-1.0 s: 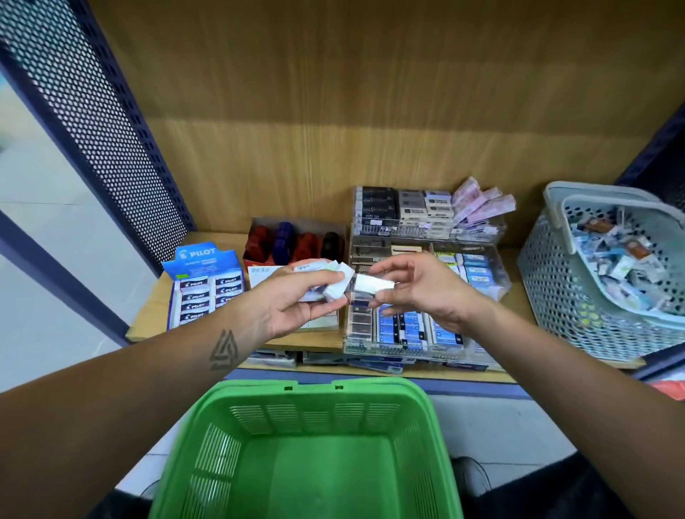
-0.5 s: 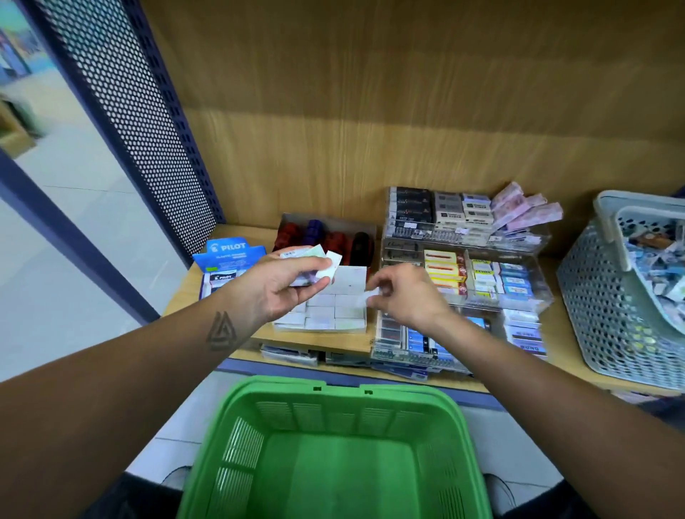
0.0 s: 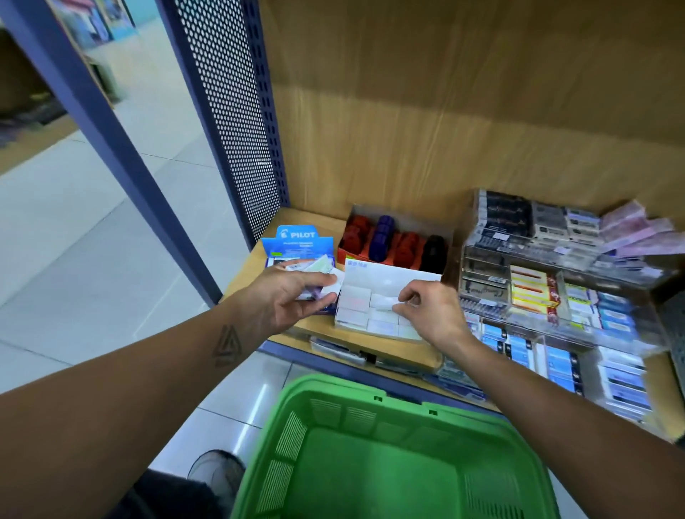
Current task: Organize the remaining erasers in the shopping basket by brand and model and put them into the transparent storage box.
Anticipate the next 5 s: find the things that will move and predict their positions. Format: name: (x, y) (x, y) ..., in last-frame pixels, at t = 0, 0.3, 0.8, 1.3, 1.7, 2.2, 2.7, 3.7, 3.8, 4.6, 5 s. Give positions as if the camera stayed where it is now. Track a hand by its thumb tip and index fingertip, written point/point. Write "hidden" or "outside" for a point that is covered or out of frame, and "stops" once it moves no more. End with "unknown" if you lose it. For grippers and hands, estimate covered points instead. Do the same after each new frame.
white eraser: (333, 282) (338, 282) (350, 292) (406, 310) (402, 312) hidden hidden hidden hidden hidden hidden
greenish white eraser: (318, 266) (323, 266) (334, 278) (328, 275) (329, 286) (355, 305) (387, 323) hidden hidden hidden (384, 324)
white eraser: hidden hidden hidden hidden hidden hidden hidden (394, 294) (400, 297) (438, 305) (423, 314)
purple-sleeved eraser: hidden hidden hidden (330, 301) (329, 310) (343, 322) (356, 313) (374, 329) (372, 323) (408, 314) (363, 306)
left hand: (338, 282)/(327, 266) (343, 281)/(329, 266) (353, 295)/(338, 273) (341, 294)/(335, 282) (341, 308)/(334, 294) (361, 323)/(363, 312) (354, 312)/(356, 301) (369, 326)/(380, 310) (371, 321)/(381, 308) (421, 324)/(420, 307) (371, 300)/(373, 294)
right hand: (394, 305)/(400, 301) (392, 299)/(398, 307) (372, 302)/(361, 277) (395, 314)/(411, 308) (395, 316)/(397, 304) (360, 323)/(352, 298) (402, 325)/(404, 317) (389, 308)/(397, 293) (394, 311)/(401, 294) (441, 316)/(441, 288) (428, 317)/(430, 303)

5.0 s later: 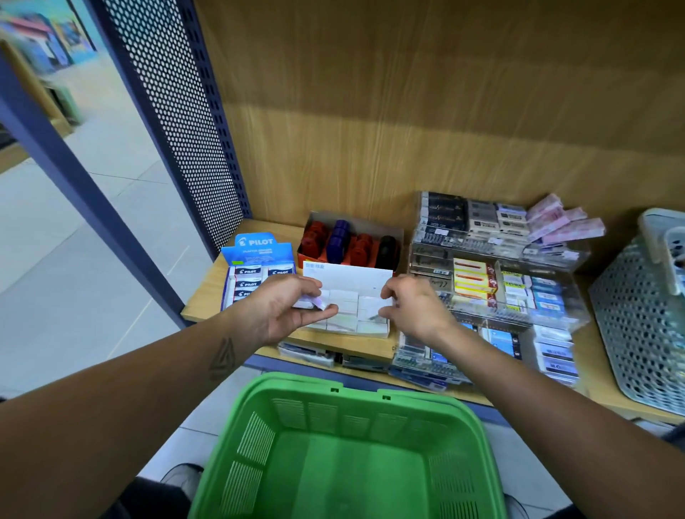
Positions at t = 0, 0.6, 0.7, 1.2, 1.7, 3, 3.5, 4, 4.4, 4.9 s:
white eraser: (375, 307) (363, 298) (361, 297) hidden hidden hidden hidden hidden (378, 304) (378, 304)
white eraser: hidden hidden hidden (302, 308) (326, 303) (367, 300) (371, 303) (375, 305) stops
purple-sleeved eraser: (315, 303) (298, 308) (295, 311) (311, 298) (333, 284) (310, 304) (328, 297) (405, 309) (516, 335) (564, 358)
left hand: (321, 296)/(324, 291) (302, 304)/(306, 297) (299, 306)/(304, 299) (309, 293)/(312, 291) (330, 281)/(335, 280) (309, 311)/(318, 295) (326, 312)/(318, 304) (392, 329)/(387, 304) (484, 347)/(490, 323) (498, 393)/(493, 375)
right hand: (379, 310)/(381, 297) (395, 302)/(378, 301) (396, 302)/(378, 301) (332, 315)/(325, 296) (334, 320)/(337, 282) (391, 308)/(375, 302) (356, 304)/(340, 294) (415, 328)/(416, 300) (525, 351)/(525, 335) (571, 371)/(574, 364)

